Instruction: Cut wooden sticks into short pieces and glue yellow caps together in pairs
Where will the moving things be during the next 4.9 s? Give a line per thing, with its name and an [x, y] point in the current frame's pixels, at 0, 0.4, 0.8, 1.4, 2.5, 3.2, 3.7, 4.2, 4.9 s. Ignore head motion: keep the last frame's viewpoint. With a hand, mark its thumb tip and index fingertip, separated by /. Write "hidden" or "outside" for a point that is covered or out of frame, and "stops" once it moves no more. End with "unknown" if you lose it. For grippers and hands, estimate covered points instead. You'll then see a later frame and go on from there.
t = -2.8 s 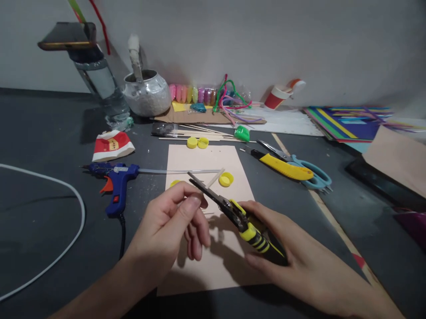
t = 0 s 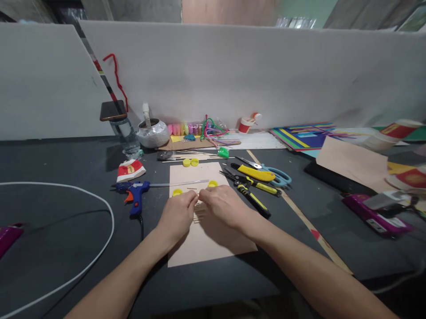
black and yellow snips: [248, 186] [248, 186] [248, 186] [248, 186] [249, 188] [245, 189] [224, 204] [224, 213] [225, 207]
left hand: [201, 201]/[198, 203] [203, 199]/[200, 199] [195, 194]/[198, 200] [203, 193]/[200, 199] [200, 195]/[201, 196] [200, 200]/[200, 200] [191, 195]/[193, 192] [190, 201]/[201, 194] [195, 198]/[205, 194]
right hand: [202, 204]/[204, 201] [202, 204]/[204, 200] [204, 201]/[209, 202] [200, 196]/[205, 202] [259, 200]/[258, 200] [252, 198]/[249, 181] [226, 211]/[213, 192] [226, 218]/[215, 200] [222, 214]/[218, 202]

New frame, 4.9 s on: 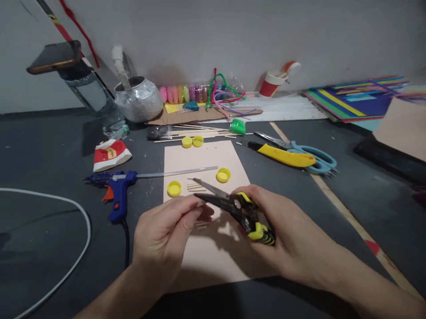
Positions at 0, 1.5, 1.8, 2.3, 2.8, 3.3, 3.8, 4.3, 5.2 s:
black and yellow snips: [242, 213] [241, 222] [244, 225] [247, 222] [244, 225] [254, 217] [246, 226] [245, 218] [251, 214]
left hand: [197, 207]/[214, 204] [196, 213]/[213, 222] [197, 213]/[211, 235] [201, 210]/[215, 226] [201, 207]/[210, 230] [202, 209]/[214, 224] [202, 211]/[199, 238] [195, 203]/[207, 216] [200, 209]/[208, 209]
right hand: [240, 228]/[233, 209] [241, 232]/[238, 219] [242, 235]/[242, 227] [251, 232]/[247, 227] [243, 235]/[240, 226] [250, 231]/[246, 224] [246, 235]/[243, 228] [243, 230]/[240, 220] [243, 232]/[243, 221]

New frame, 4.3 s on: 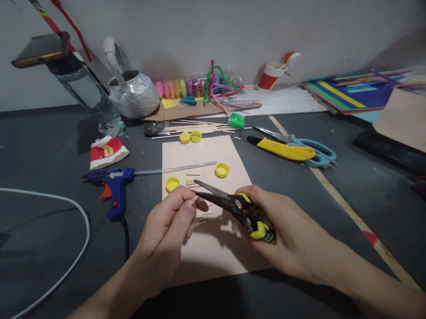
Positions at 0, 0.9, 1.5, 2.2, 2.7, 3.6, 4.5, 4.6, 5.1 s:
black and yellow snips: [244, 212] [251, 208] [243, 219] [248, 221] [247, 219] [263, 169] [278, 188] stops
bunch of short wooden sticks: [194, 200] [201, 201] hidden hidden hidden [193, 200] [184, 184] [185, 183] [193, 189]
left hand: [194, 199]/[206, 211] [199, 204]/[207, 203] [194, 204]/[202, 204] [197, 206]/[207, 208] [196, 204]/[204, 205] [195, 188]/[203, 203] [190, 181]/[191, 185] [189, 180]/[190, 185] [195, 183]/[198, 186]
right hand: [243, 224]/[240, 214] [243, 226]/[242, 215] [241, 233]/[238, 221] [248, 230]/[249, 226] [242, 232]/[243, 224] [255, 177]/[271, 167] [213, 202]/[217, 207] [208, 204]/[214, 205] [198, 188]/[206, 191]

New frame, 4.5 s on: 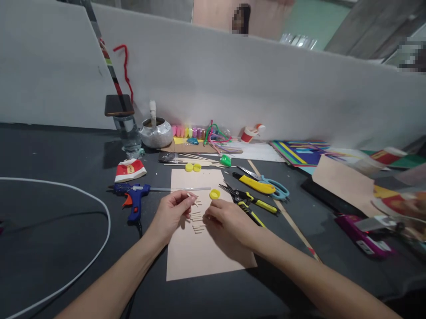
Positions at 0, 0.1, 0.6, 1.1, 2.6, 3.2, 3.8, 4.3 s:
bunch of short wooden sticks: [192, 198] [193, 198] [196, 203] [199, 210] [201, 212] [201, 213] [186, 198] [189, 199]
left hand: [197, 195]/[196, 199] [196, 195]/[196, 199] [199, 198]/[199, 201] [201, 201]/[198, 210] [209, 209]/[201, 217] [208, 208]/[202, 217] [189, 191]/[189, 197] [195, 195]/[191, 204]
right hand: [207, 216]/[210, 220] [204, 217]/[208, 219] [201, 202]/[205, 206] [200, 219]/[193, 203] [198, 220]/[197, 204] [199, 222]/[198, 204] [203, 201]/[204, 203] [199, 205]/[204, 205]

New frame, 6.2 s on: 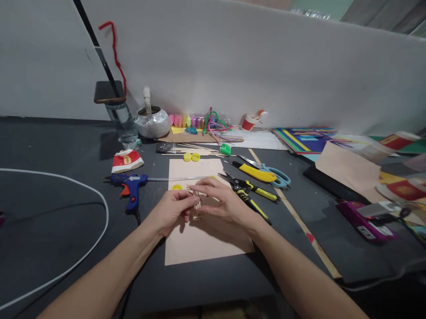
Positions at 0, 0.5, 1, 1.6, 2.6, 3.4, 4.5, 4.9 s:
bunch of short wooden sticks: [196, 201] [198, 205] [193, 202] [194, 197] [190, 195] [200, 205] [199, 208] [199, 211]
left hand: [204, 198]/[196, 206] [204, 198]/[197, 205] [205, 194]/[197, 203] [195, 190]/[194, 197] [192, 189]/[191, 195] [207, 200]/[205, 207] [205, 200]/[198, 213] [206, 203]/[197, 214]
right hand: [195, 209]/[186, 191] [194, 213]/[185, 195] [196, 190]/[200, 191] [198, 192]/[202, 196] [206, 207]/[208, 209] [206, 202]/[210, 208] [200, 213]/[191, 201] [198, 220]/[190, 201]

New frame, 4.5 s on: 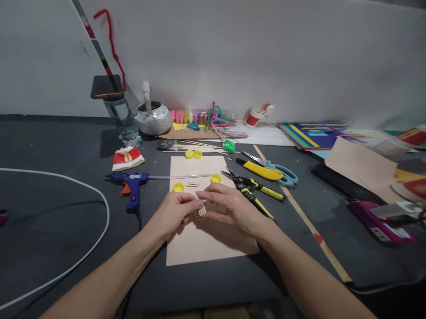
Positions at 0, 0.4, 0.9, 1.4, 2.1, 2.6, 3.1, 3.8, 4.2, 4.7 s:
left hand: [208, 200]/[200, 213] [209, 203]/[199, 214] [208, 204]/[198, 215] [208, 202]/[200, 212] [209, 202]/[201, 212] [211, 200]/[205, 211] [211, 201]/[203, 215] [207, 195]/[201, 207] [208, 199]/[202, 204] [206, 198]/[201, 200]
right hand: [203, 214]/[193, 200] [200, 220]/[191, 201] [200, 219]/[190, 198] [200, 214]/[190, 196] [199, 217]/[190, 198] [202, 211]/[192, 194] [197, 214]/[192, 197] [203, 210]/[194, 190] stops

